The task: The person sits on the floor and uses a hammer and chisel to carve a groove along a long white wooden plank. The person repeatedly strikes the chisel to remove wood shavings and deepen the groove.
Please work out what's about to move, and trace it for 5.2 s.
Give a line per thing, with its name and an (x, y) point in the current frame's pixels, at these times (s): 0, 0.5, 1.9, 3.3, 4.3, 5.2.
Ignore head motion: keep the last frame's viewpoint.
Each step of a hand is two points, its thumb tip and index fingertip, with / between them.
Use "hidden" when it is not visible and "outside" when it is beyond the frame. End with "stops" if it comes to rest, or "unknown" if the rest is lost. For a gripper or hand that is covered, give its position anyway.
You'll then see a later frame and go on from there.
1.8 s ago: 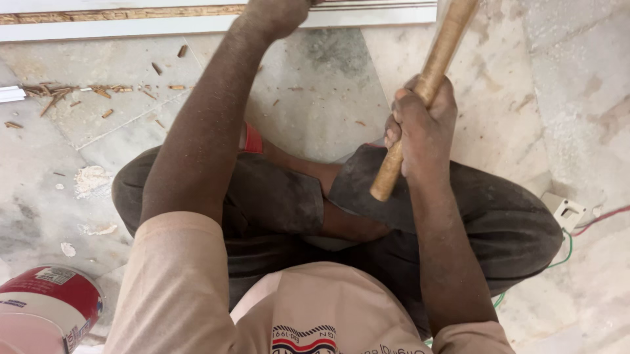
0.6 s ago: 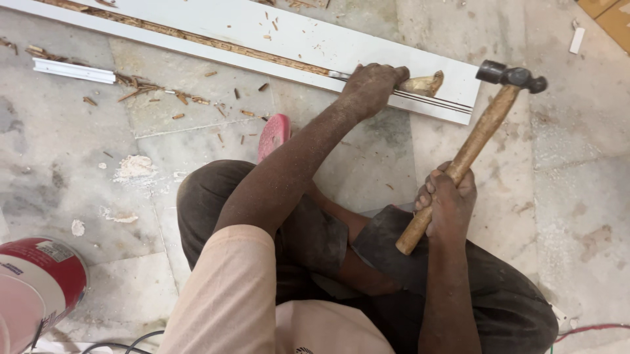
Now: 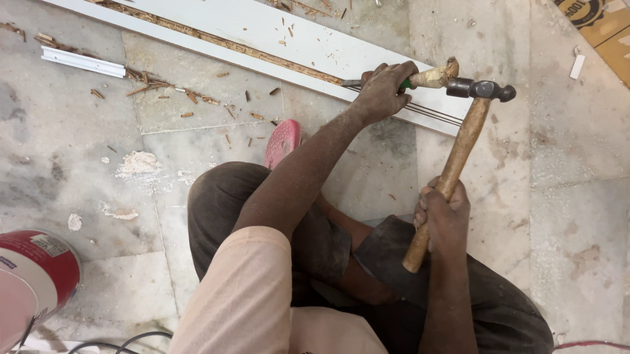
wooden-handled ball-peen hammer: (460, 157) (464, 158) (460, 152) (432, 160) (429, 160) (461, 132)
chisel with green and wooden handle: (404, 81) (400, 80) (392, 81) (386, 68) (388, 65) (383, 72)
left hand: (407, 101)/(414, 80) (398, 96)/(410, 76) (393, 96)/(402, 76) (404, 79)/(396, 73) (404, 75)/(399, 68) (394, 82)/(389, 65)
right hand: (427, 190)/(431, 186) (433, 185)/(438, 182) (431, 181)/(434, 178) (407, 183)/(411, 180) (407, 184)/(410, 181) (425, 184)/(433, 180)

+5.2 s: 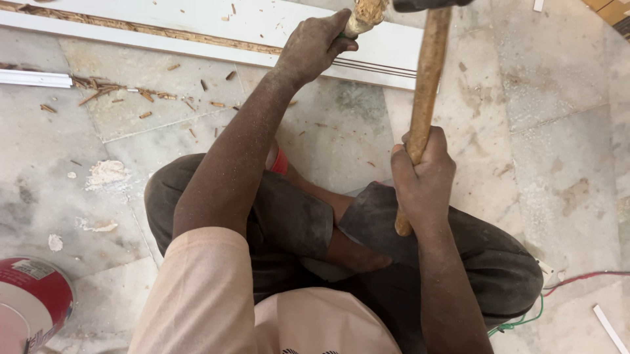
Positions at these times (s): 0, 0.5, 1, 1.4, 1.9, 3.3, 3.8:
wooden-handled ball-peen hammer: (427, 84) (579, 190) (575, 137) (504, 114) (416, 118) (466, 118) (460, 116)
chisel with green and wooden handle: (343, 34) (344, 37) (346, 39) (348, 40) (347, 50) (343, 17) (338, 29)
right hand: (399, 147)/(407, 141) (533, 146)/(533, 148) (491, 126)/(493, 129) (437, 140)/(446, 138) (401, 150)/(405, 148) (432, 146)/(435, 144) (426, 147)/(429, 145)

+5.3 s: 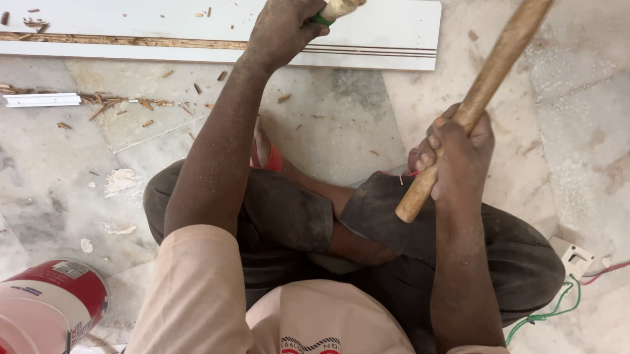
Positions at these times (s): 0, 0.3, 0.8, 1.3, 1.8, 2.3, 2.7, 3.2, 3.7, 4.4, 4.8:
wooden-handled ball-peen hammer: (484, 87) (410, 91) (391, 103) (474, 88) (469, 85) (399, 89) (437, 86) (391, 95) (418, 95) (408, 94) (412, 93)
chisel with green and wooden handle: (317, 18) (327, 28) (307, 42) (309, 11) (315, 20) (310, 24) (311, 26) (317, 35) (319, 17) (328, 28) (321, 23)
left hand: (329, 30)/(320, 20) (335, 33)/(329, 23) (312, 38)/(309, 34) (319, 22)/(308, 17) (325, 31)/(317, 20) (318, 35)/(313, 25) (322, 36)/(315, 25) (315, 42)/(311, 34) (331, 29)/(320, 22) (342, 38)/(335, 23) (331, 32)/(321, 26)
right hand: (441, 123)/(446, 119) (398, 123)/(405, 117) (378, 138)/(380, 132) (436, 124)/(441, 122) (431, 123)/(437, 120) (379, 134)/(382, 128) (404, 126)/(408, 124) (383, 133)/(388, 125) (394, 129)/(398, 127) stops

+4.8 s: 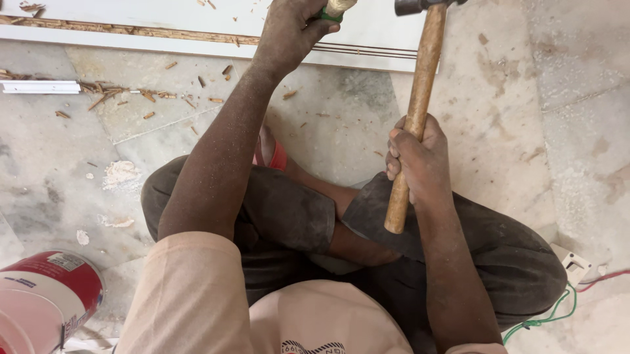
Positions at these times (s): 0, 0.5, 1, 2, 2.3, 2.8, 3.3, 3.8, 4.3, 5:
wooden-handled ball-peen hammer: (420, 93) (391, 63) (413, 77) (449, 93) (415, 106) (426, 102) (510, 105) (530, 108) (411, 95) (457, 96)
chisel with green and wooden handle: (328, 15) (327, 16) (325, 13) (334, 24) (333, 29) (336, 33) (333, 24) (330, 15) (334, 25) (337, 19)
left hand: (338, 24)/(328, 18) (336, 23)/(328, 9) (338, 21)/(330, 10) (341, 38)/(338, 25) stops
right hand: (395, 130)/(399, 126) (382, 116)/(392, 115) (419, 110)/(423, 109) (419, 131)/(424, 131) (400, 137)/(401, 137) (409, 131)/(409, 130) (475, 123)/(474, 126) (497, 117)/(491, 122) (392, 128)/(394, 127) (422, 125)/(423, 127)

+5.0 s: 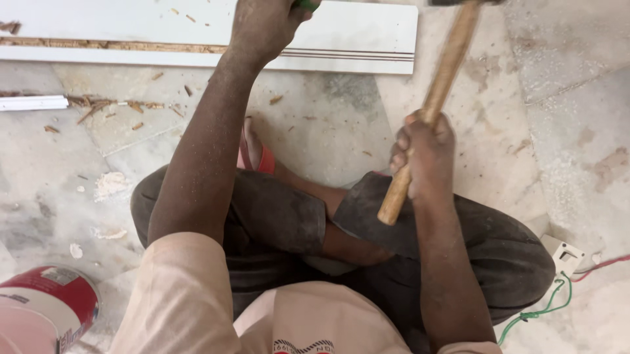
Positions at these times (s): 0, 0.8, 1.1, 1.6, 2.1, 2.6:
wooden-handled ball-peen hammer: (440, 87) (433, 84) (433, 79) (441, 34) (473, 48) (551, 76)
right hand: (409, 117)/(409, 119) (409, 114)/(408, 118) (407, 115)/(409, 120) (423, 98)/(427, 100) (439, 98)/(443, 99) (476, 103)/(486, 101)

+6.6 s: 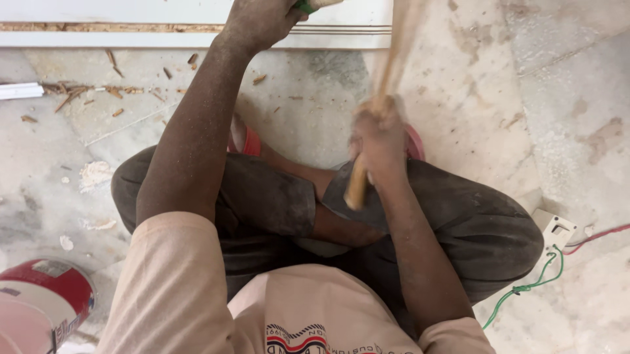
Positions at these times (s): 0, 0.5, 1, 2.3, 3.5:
wooden-handled ball-peen hammer: (389, 74) (367, 92) (419, 87) (519, 59) (513, 67)
chisel with green and wooden handle: hidden (283, 24) outside outside (360, 11)
right hand: (359, 106)/(362, 106) (354, 119)/(355, 118) (396, 107)/(397, 107) (464, 80)/(469, 84) (471, 82)/(470, 87)

